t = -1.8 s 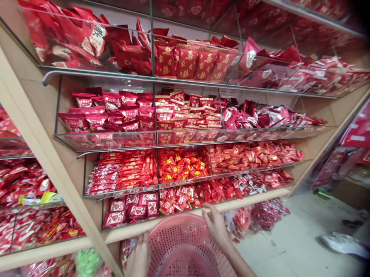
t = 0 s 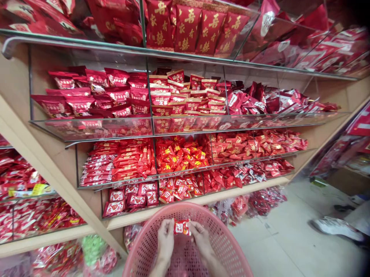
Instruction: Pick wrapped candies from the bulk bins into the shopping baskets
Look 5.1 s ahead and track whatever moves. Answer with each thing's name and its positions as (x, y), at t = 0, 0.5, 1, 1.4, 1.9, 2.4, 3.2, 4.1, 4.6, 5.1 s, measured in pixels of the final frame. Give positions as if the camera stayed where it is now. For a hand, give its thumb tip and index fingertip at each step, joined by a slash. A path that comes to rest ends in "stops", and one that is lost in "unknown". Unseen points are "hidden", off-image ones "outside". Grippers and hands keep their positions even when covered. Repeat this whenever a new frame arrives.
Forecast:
red and white wrapped candy: (182, 227) (181, 237) (179, 235) stops
red and white wrapped candy: hidden hidden hidden hidden (185, 187) (187, 200) (179, 248) (181, 250) stops
left hand: (174, 221)/(176, 226) (176, 229)/(175, 237) (171, 227)/(174, 233) (195, 257)/(195, 260) unknown
right hand: (189, 223)/(187, 227) (188, 232)/(188, 234) (189, 228)/(190, 228) (195, 225)/(193, 221) (186, 185)/(183, 183) (196, 198)/(193, 198) (184, 233)/(182, 237) (184, 234)/(184, 237) (184, 254)/(185, 251) (193, 244)/(193, 242)

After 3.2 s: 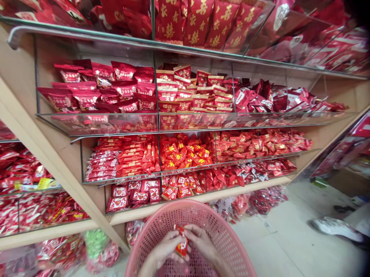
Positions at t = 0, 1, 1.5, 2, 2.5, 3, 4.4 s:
red and white wrapped candy: hidden hidden hidden hidden hidden (190, 183) (183, 228)
left hand: (186, 236)/(188, 239) (186, 238)/(185, 233) (181, 246)/(175, 248) (173, 233)/(170, 235) (147, 232)/(146, 221) stops
right hand: (187, 229)/(184, 233) (187, 230)/(186, 233) (186, 250)/(187, 246) (195, 240)/(194, 238) (195, 186)/(195, 182) (191, 185)/(191, 180) (190, 231)/(180, 218)

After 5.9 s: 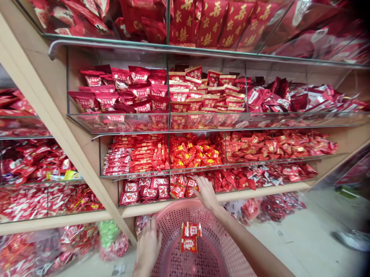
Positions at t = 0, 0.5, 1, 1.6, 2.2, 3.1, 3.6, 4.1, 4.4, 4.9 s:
red and white wrapped candy: (193, 184) (196, 216) (189, 228) (191, 247) (196, 244) stops
red and white wrapped candy: hidden hidden hidden hidden hidden hidden (197, 213) (195, 219) (187, 230) (189, 229)
right hand: (195, 187)/(193, 178) (201, 222)/(195, 211) (192, 250)/(185, 234) (193, 260)/(187, 241) (186, 200)/(186, 194) (196, 180)/(194, 181) (204, 208)/(202, 212) (196, 220)/(202, 223) (189, 222)/(186, 223) (184, 205)/(180, 202)

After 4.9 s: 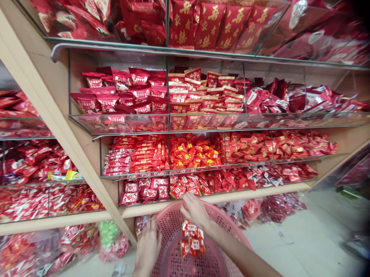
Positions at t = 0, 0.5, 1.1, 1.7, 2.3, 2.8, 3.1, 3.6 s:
red and white wrapped candy: hidden hidden (195, 187) (205, 209) (196, 228) (189, 234) (188, 226) (192, 228)
right hand: (184, 206)/(180, 202) (174, 197)/(177, 183) (197, 186)/(195, 182) (211, 203)/(204, 207) (200, 236)/(194, 222) (198, 244)/(189, 228) (189, 227)/(187, 218) (172, 186)/(173, 175)

